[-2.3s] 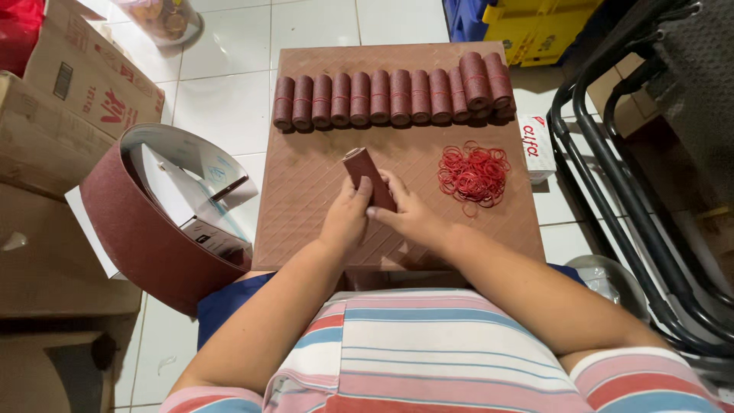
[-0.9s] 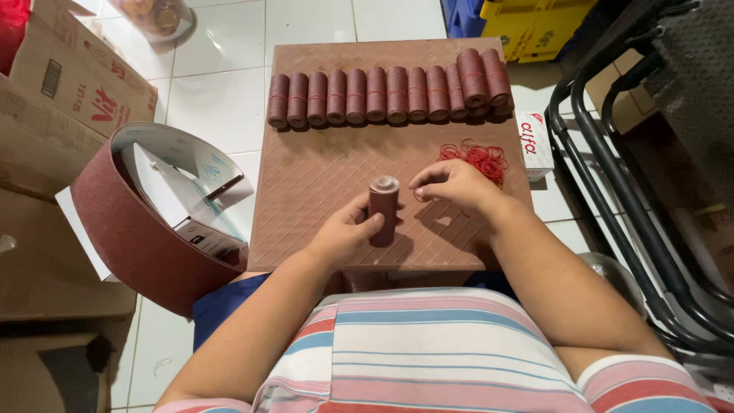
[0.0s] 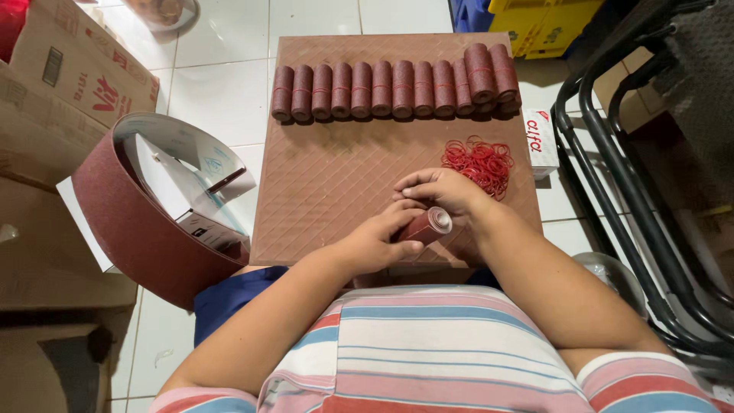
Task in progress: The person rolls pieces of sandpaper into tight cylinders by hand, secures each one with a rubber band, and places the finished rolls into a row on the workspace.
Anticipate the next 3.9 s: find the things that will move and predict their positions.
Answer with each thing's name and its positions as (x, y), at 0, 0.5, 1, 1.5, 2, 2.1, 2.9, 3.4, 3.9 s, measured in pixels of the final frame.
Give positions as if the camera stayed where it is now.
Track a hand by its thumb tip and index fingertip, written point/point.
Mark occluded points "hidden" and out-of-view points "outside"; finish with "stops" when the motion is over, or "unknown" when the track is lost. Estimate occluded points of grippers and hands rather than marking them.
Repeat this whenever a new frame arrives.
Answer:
rolled maroon sandpaper cylinder: (422, 229) (396, 212) (392, 205) (384, 201) (370, 198) (371, 198) (365, 187) (360, 188) (383, 191)
red rubber band: (400, 197) (415, 174) (382, 209) (376, 208) (384, 199) (384, 201) (369, 213) (366, 196) (376, 206)
left hand: (422, 246)/(427, 215) (397, 228)/(399, 197) (392, 225)/(387, 194) (386, 213)/(381, 176) (368, 208)/(376, 186) (367, 207)/(376, 187) (359, 191)/(373, 176) (349, 189)/(362, 176) (388, 217)/(379, 179)
right hand: (403, 196)/(395, 187) (421, 176)/(425, 159) (385, 236)/(373, 189) (404, 211)/(397, 169) (403, 199)/(411, 204) (401, 200)/(411, 207) (379, 242)/(376, 236) (418, 199)/(419, 175) (401, 178)/(425, 163)

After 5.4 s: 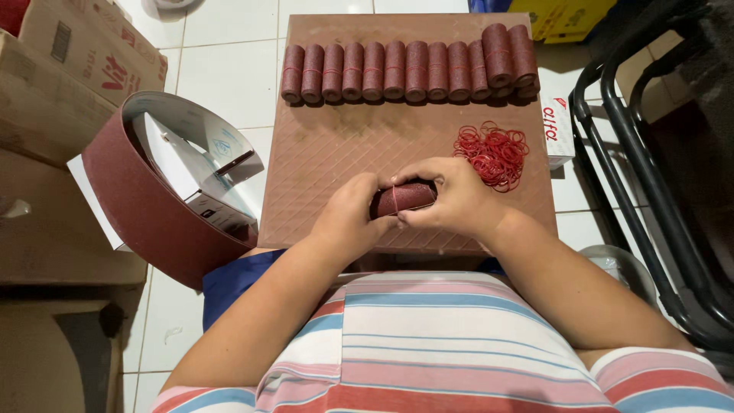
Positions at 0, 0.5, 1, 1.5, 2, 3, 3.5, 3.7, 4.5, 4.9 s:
rolled maroon sandpaper cylinder: (403, 198) (403, 195) (402, 189) (412, 147) (476, 50) (473, 54) stops
red rubber band: (395, 200) (396, 195) (396, 189) (410, 144) (476, 45) (473, 52) hidden hidden hidden hidden
long maroon sandpaper strip: (136, 211) (136, 211) (136, 211) (136, 211) (136, 211) (136, 211) (136, 211) (136, 211) (136, 211) (148, 198)
left hand: (396, 224)/(389, 187) (394, 218)/(387, 183) (394, 208)/(391, 182) (392, 197)/(385, 151) (385, 207)/(385, 175) (390, 210)/(392, 181) (356, 187)/(361, 176) (299, 174)/(300, 170) (113, 255)/(108, 256) (73, 260)/(114, 235)
right hand: (399, 218)/(394, 186) (398, 213)/(395, 183) (412, 196)/(406, 165) (432, 170)/(434, 136) (471, 86)/(479, 59) (460, 86)/(477, 68) (418, 82)/(417, 79) (330, 148)/(320, 135) (168, 220)/(164, 215) (183, 217)/(190, 209)

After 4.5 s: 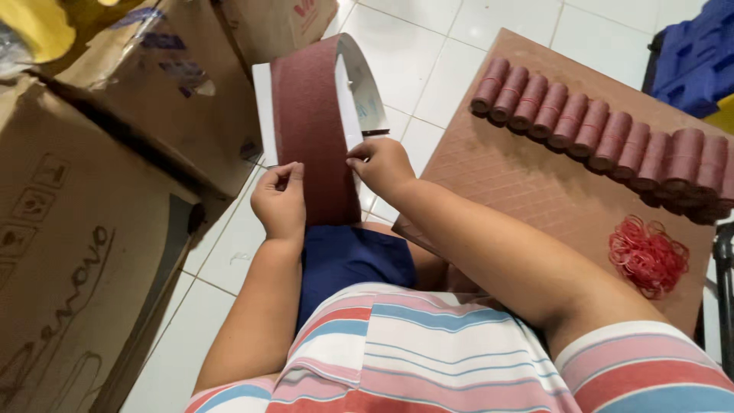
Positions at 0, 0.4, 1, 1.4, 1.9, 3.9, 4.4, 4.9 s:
long maroon sandpaper strip: (312, 132) (329, 128) (343, 128) (344, 129) (344, 129) hidden (559, 90) (609, 224)
left hand: (299, 166)/(295, 164) (276, 153)/(307, 149) (283, 155)/(319, 150) (314, 164)/(307, 172) (310, 166)/(322, 174) (358, 166)/(366, 176) (456, 202)/(465, 245) (446, 156)/(471, 149)
right hand: (350, 161)/(348, 154) (358, 163)/(366, 160) (370, 161)/(377, 161) (373, 161)/(379, 161) (372, 161)/(377, 154) unknown

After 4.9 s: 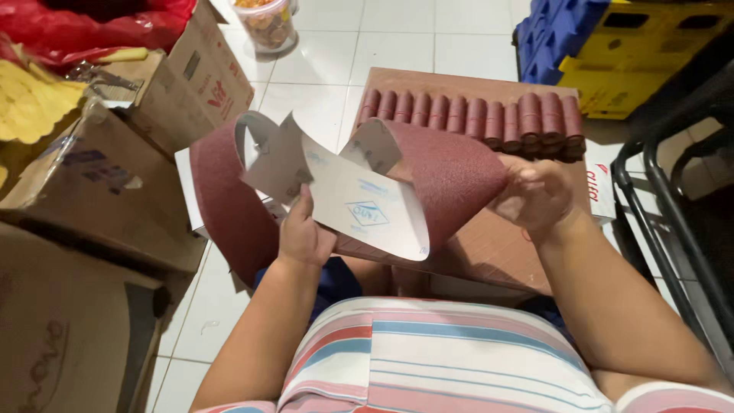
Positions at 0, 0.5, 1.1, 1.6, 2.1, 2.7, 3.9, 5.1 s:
long maroon sandpaper strip: (442, 184) (408, 208) (399, 220) (399, 237) (450, 186) (443, 184) (453, 205) (340, 213)
left hand: (301, 182)/(325, 170) (352, 229)/(336, 172) (370, 234)/(378, 188) (384, 275)/(394, 206) (391, 290)/(362, 179) (419, 269)/(346, 187) (309, 203)/(283, 182) (177, 207)/(195, 204)
right hand: (526, 181)/(482, 179) (456, 197)/(476, 169) (388, 179)/(379, 152) (388, 192)/(384, 190) (478, 83)/(476, 64) (472, 133)/(459, 106) (482, 107)/(468, 94) (448, 200)/(424, 208)

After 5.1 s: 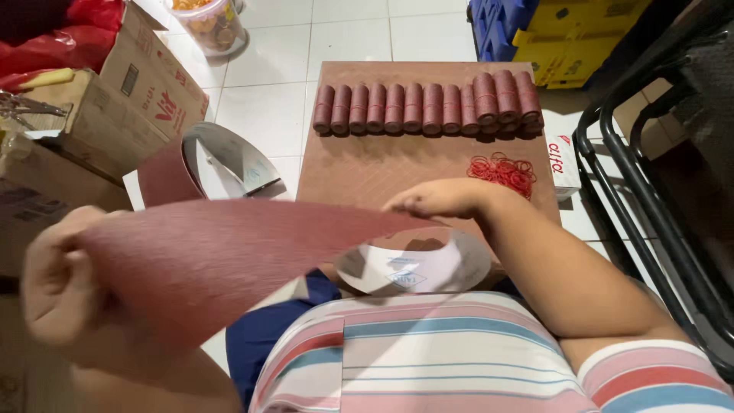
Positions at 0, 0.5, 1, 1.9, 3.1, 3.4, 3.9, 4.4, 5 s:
long maroon sandpaper strip: (287, 235) (314, 230) (339, 216) (432, 172) (386, 224) (394, 198) (403, 219) (407, 223) (406, 238)
right hand: (403, 204)/(384, 212) (427, 213)/(400, 197) (391, 64)/(388, 50) (451, 77)/(442, 84) (418, 183)/(408, 182) (417, 159)/(425, 138) (431, 189)/(430, 120) (430, 191)/(432, 133) (416, 208)/(414, 196)

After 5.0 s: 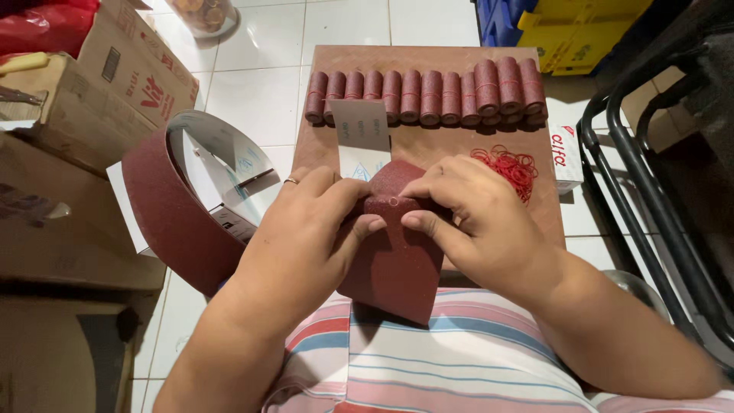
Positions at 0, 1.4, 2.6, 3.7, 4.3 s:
long maroon sandpaper strip: (393, 247) (403, 252) (392, 254) (397, 254) (405, 223)
left hand: (380, 218)/(369, 206) (396, 232)/(375, 229) (387, 248)/(373, 243) (380, 248)/(375, 247) (383, 180)/(378, 182)
right hand: (404, 215)/(403, 201) (407, 227)/(412, 213) (397, 238)/(396, 220) (399, 238)/(411, 241) (418, 168)/(418, 144)

